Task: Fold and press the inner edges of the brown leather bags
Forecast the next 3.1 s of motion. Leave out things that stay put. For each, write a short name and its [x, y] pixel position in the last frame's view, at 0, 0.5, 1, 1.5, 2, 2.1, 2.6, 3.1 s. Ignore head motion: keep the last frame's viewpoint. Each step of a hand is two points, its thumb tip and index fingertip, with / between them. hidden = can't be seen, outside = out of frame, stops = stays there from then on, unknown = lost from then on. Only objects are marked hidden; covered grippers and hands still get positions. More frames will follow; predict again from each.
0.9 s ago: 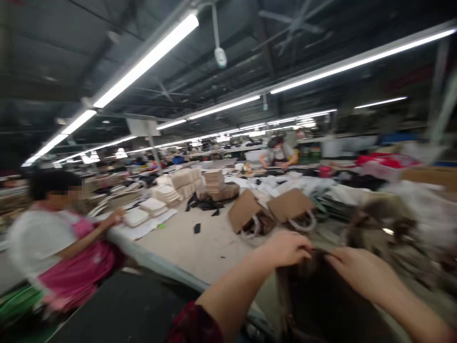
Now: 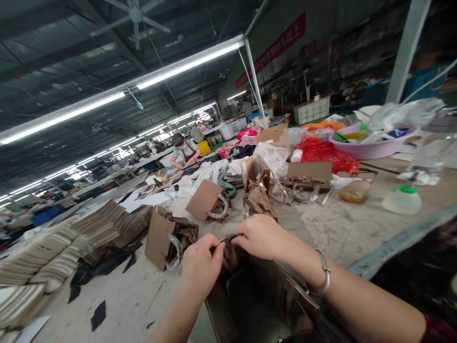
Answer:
brown leather handbag: [258, 300] [242, 275] [234, 283] [244, 303] [245, 300] [249, 300] [255, 303] [241, 304]
left hand: [220, 244]/[219, 252] [219, 249]/[220, 242] [216, 254]/[213, 265] [220, 253]/[220, 260] [222, 248]/[223, 248] [222, 246]/[225, 245] [219, 244]/[221, 252] [216, 252]/[218, 251]
right hand: [235, 239]/[244, 241] [232, 239]/[235, 242] [232, 242]/[236, 244] [234, 239]/[241, 244] [236, 238]/[238, 241] stops

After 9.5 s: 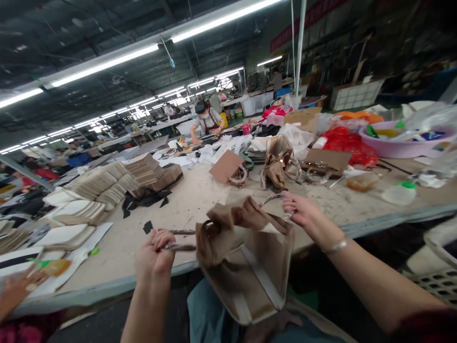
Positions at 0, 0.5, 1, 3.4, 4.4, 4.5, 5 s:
brown leather handbag: [244, 257] [249, 252] [245, 223] [244, 229] stops
left hand: [149, 234]/[148, 233] [147, 199]/[150, 199] [173, 195]/[175, 195] [216, 221]/[212, 209] [218, 219]/[219, 217] stops
right hand: [284, 196]/[287, 193] [288, 178]/[283, 175] [281, 183]/[278, 179] [261, 267]/[245, 257] [246, 206]/[253, 208] [247, 203]/[254, 206] [245, 199]/[252, 201]

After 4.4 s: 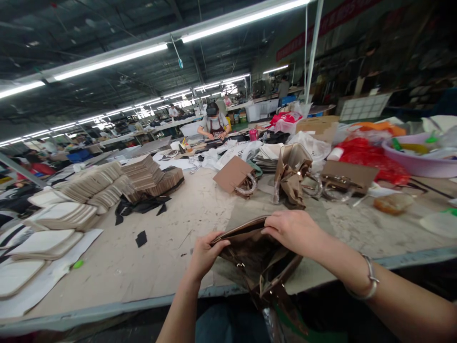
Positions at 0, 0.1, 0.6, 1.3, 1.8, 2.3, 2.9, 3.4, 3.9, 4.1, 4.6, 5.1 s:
brown leather handbag: [258, 259] [258, 259] [260, 255] [264, 250] [265, 252] [268, 255] [270, 254] [271, 254] [271, 254] [272, 254] [265, 249] [266, 248]
left hand: [228, 242]/[228, 237] [228, 241]/[229, 238] [229, 239]/[230, 238] [237, 238]/[237, 235] [246, 234]/[244, 225] [253, 222]/[249, 227] [254, 218]/[248, 227] unknown
right hand: [265, 228]/[273, 232] [265, 225]/[274, 228] [263, 219]/[271, 221] [263, 212]/[271, 213] [261, 212]/[265, 213] [263, 212]/[266, 213] [272, 212]/[276, 211] [273, 208]/[275, 210] [273, 208]/[274, 211] [273, 210]/[277, 212] [311, 270]/[307, 239] [320, 274]/[313, 223]

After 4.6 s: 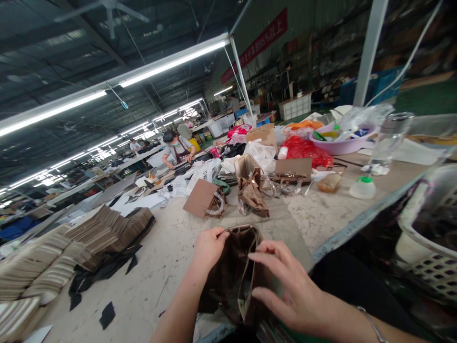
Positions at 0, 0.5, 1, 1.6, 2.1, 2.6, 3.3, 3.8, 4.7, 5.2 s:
brown leather handbag: [233, 274] [228, 277] [241, 284] [240, 279] [243, 280] [245, 280] [243, 278] [242, 277] [249, 272] [250, 270]
left hand: [226, 233]/[227, 239] [212, 240]/[211, 251] [217, 270]/[223, 247] [230, 247]/[225, 248] [231, 237]/[226, 240] [230, 234]/[227, 239] [229, 238]/[226, 239] [221, 239]/[223, 245] [227, 229]/[228, 232] [226, 230]/[227, 233]
right hand: [260, 289]/[251, 257] [279, 284]/[257, 236] [265, 251]/[243, 239] [245, 241]/[239, 234] [247, 235]/[244, 236] [241, 239]/[243, 235] [234, 235]/[240, 237] [252, 238]/[259, 241] [255, 236]/[265, 239] [238, 235]/[247, 234]

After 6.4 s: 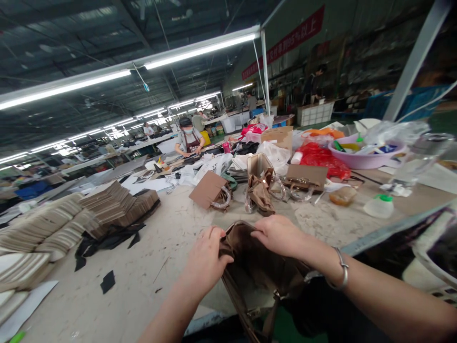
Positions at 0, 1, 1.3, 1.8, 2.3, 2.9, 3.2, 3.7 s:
left hand: [227, 255]/[225, 237] [234, 232]/[235, 233] [235, 230]/[235, 233] [235, 230]/[236, 229] [238, 226]/[238, 228] [238, 226]/[238, 228] [238, 226]/[238, 228] [236, 227]/[238, 217]
right hand: [253, 233]/[262, 236] [253, 243]/[264, 243] [249, 242]/[255, 235] [247, 233]/[251, 234] [249, 243]/[254, 238] [246, 232]/[255, 237] [246, 230]/[253, 235] [246, 225]/[250, 229]

